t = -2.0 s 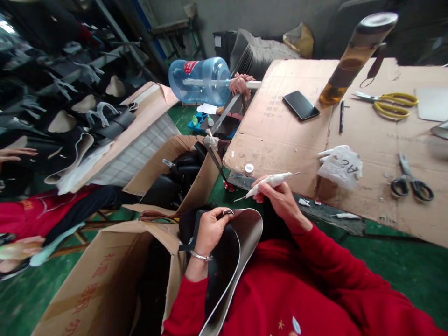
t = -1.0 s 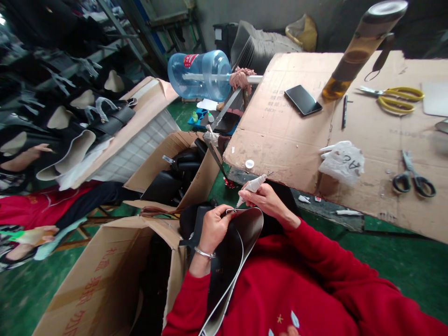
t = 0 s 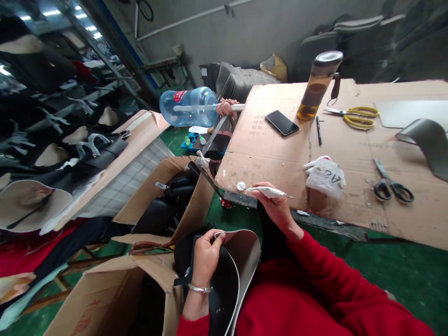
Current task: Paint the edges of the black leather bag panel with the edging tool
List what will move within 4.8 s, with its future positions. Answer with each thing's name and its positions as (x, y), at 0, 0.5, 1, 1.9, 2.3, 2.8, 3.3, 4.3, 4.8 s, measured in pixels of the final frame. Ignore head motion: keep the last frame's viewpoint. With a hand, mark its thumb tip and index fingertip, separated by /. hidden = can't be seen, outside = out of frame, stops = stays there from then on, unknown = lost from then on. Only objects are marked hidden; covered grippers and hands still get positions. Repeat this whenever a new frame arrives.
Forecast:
white edging tool: (270, 192) (255, 198) (284, 184) (247, 215) (245, 216) (255, 217) (236, 248) (239, 226) (221, 237)
black leather bag with beige lining: (229, 277) (227, 276) (226, 291) (226, 293) (224, 298) (223, 303) (219, 310) (133, 305) (163, 327)
left hand: (224, 233)/(227, 236) (223, 232)/(225, 235) (221, 236)/(223, 237) (222, 238)/(223, 237) (222, 238)/(223, 239) (215, 243)/(217, 244) (211, 252)/(213, 244) outside outside
right hand: (254, 192)/(253, 191) (243, 198)/(243, 192) (268, 181)/(266, 178) (238, 221)/(237, 225) (235, 225)/(234, 226) (240, 224)/(233, 218) (226, 246)/(222, 247) (220, 234)/(222, 219) (210, 244)/(208, 236)

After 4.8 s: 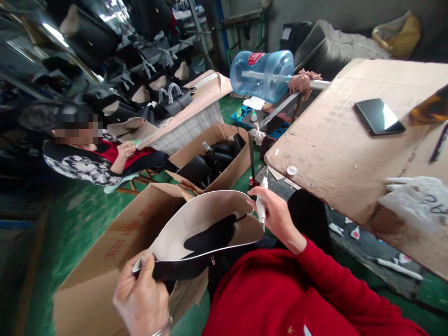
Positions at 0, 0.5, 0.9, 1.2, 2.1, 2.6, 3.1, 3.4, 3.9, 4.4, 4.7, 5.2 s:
white edging tool: (262, 201) (247, 209) (240, 214) (242, 214) (262, 198) (243, 191) (242, 191) (243, 191) (243, 193) (324, 190) (324, 181) (319, 179)
black leather bag with beige lining: (204, 235) (207, 230) (204, 232) (206, 232) (222, 228) (233, 246) (217, 245) (221, 247) (228, 250) (241, 236) (250, 233) (251, 233)
left hand: (151, 251)/(145, 252) (154, 244)/(156, 244) (160, 241)/(160, 241) (166, 238)/(162, 238) (190, 200)/(189, 208) (173, 290)/(195, 293) (213, 187)/(219, 184) (225, 209)/(232, 186) (235, 201)/(234, 199) (242, 196)/(239, 195) (256, 193)/(251, 192) (262, 195)/(258, 196)
right hand: (250, 202)/(250, 195) (237, 216)/(235, 207) (239, 217)/(232, 215) (246, 221)/(232, 216) (257, 208)/(252, 196) (235, 198)/(237, 192) (230, 194)/(235, 192) (229, 193)/(237, 190) (232, 194)/(235, 191) (305, 179)/(300, 176) (307, 173)/(304, 173) (304, 173)/(302, 172)

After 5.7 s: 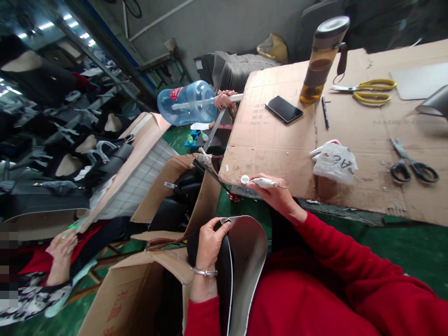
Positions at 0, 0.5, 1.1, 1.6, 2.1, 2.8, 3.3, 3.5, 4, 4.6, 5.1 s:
white edging tool: (265, 183) (274, 181) (251, 201) (246, 200) (273, 186) (269, 181) (274, 180) (282, 181) (255, 207) (250, 208) (252, 204)
black leather bag with beige lining: (235, 273) (237, 278) (238, 278) (239, 278) (238, 271) (236, 274) (237, 279) (236, 282) (235, 284) (235, 286) (235, 288)
left hand: (231, 223)/(230, 223) (233, 226)/(231, 225) (235, 227)/(234, 228) (238, 230)/(238, 234) (235, 225)/(234, 224) (236, 228)/(238, 228) (229, 226)/(228, 226) (228, 228)/(226, 226) (227, 231)/(226, 229) stops
right hand: (249, 183)/(250, 184) (256, 182)/(254, 184) (239, 205)/(239, 211) (234, 204)/(242, 215) (256, 185)/(256, 183) (253, 182)/(253, 181) (257, 182)/(256, 181) (265, 180)/(263, 178) (243, 215)/(242, 218) (238, 217)/(237, 218) (242, 208)/(238, 211)

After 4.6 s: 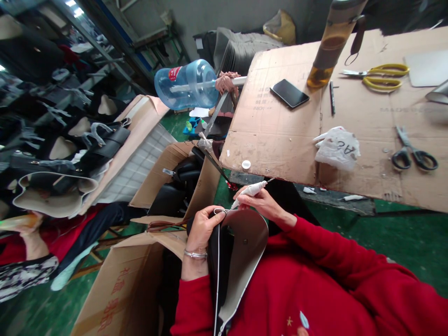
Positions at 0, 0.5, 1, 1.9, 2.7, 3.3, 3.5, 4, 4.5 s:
white edging tool: (251, 190) (252, 186) (251, 193) (261, 183) (298, 148) stops
left hand: (226, 213)/(226, 212) (226, 214)/(224, 213) (228, 216)/(228, 215) (224, 216)/(223, 217) (214, 212)/(213, 210) (209, 211)/(206, 210) (209, 213)/(206, 212) stops
right hand: (239, 197)/(237, 200) (242, 189)/(239, 194) (238, 199)/(234, 201) (247, 187)/(244, 191) (284, 144)/(278, 146) (283, 145)/(278, 148) (283, 145)/(278, 147) stops

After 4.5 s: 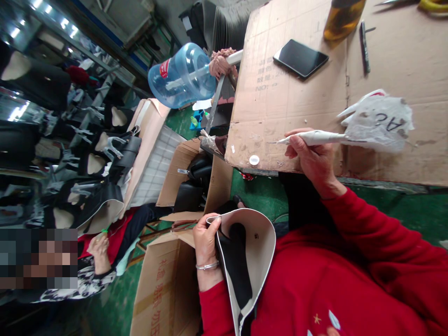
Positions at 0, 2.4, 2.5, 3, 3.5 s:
white edging tool: (317, 137) (309, 143) (309, 144) (308, 146) (214, 213)
black leather bag with beige lining: (244, 262) (168, 217) (158, 214) (178, 200) hidden
left hand: (220, 219)/(217, 216) (109, 237)/(104, 244) (97, 239)/(91, 245) (163, 219)/(154, 218) (214, 270)/(215, 265)
right hand: (291, 137)/(287, 138) (289, 145)/(284, 144) (289, 146)/(284, 145) (288, 147)/(290, 140) (200, 227)/(201, 213)

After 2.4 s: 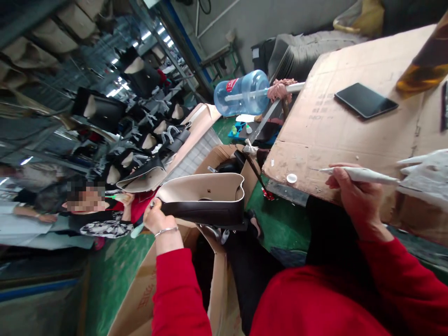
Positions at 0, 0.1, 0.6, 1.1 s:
white edging tool: (361, 175) (361, 175) (358, 177) (241, 210)
black leather bag with beige lining: (202, 200) (195, 194) (211, 189) hidden
left hand: (159, 196)/(155, 200) (152, 194)/(147, 197) (195, 200)/(188, 196) (219, 266)/(221, 262)
right hand: (338, 171)/(332, 169) (337, 171)/(332, 169) (336, 172)/(337, 168) (224, 219)/(227, 207)

